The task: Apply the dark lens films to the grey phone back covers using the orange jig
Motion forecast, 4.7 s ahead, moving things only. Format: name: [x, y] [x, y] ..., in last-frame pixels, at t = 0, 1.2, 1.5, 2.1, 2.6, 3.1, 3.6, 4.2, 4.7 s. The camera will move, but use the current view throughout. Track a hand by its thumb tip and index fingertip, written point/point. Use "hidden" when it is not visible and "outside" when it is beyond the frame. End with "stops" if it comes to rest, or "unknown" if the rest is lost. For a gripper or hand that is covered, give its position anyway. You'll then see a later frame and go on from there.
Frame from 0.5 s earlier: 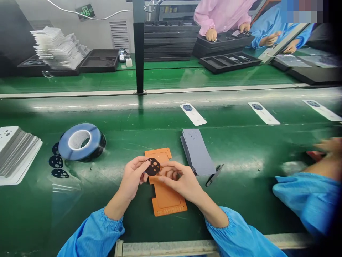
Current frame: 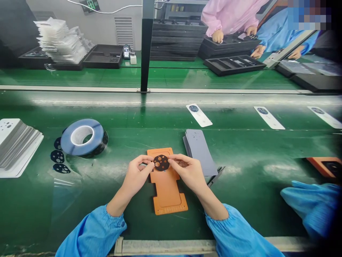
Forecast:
grey phone back cover: [201, 152] [201, 152] [201, 152] [201, 152] [201, 152] [201, 152] [201, 152] [201, 152] [225, 157]
left hand: [155, 163]/[154, 161] [154, 162]/[151, 163] [154, 163]/[151, 162] [155, 163]/[151, 163] [155, 163]/[151, 163] [155, 164]/[153, 164] [155, 165]/[153, 164] [150, 167]/[151, 166] [161, 186]/[146, 152]
right hand: [168, 161]/[167, 160] [170, 161]/[168, 160] [170, 161]/[169, 160] [170, 158]/[171, 157] [170, 158]/[170, 158] [170, 159]/[170, 158] [169, 160]/[169, 159] [197, 137]/[195, 127] [223, 128]/[224, 120]

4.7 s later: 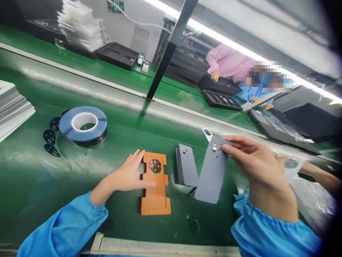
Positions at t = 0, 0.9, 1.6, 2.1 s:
grey phone back cover: [213, 170] [155, 185] [154, 184] [155, 182]
left hand: [155, 186]/[143, 153] [153, 190]/[147, 152] [152, 191]/[152, 159] [156, 184]/[150, 158]
right hand: [217, 146]/[217, 140] [164, 170]/[160, 165] [159, 180]/[151, 161] [162, 186]/[162, 172]

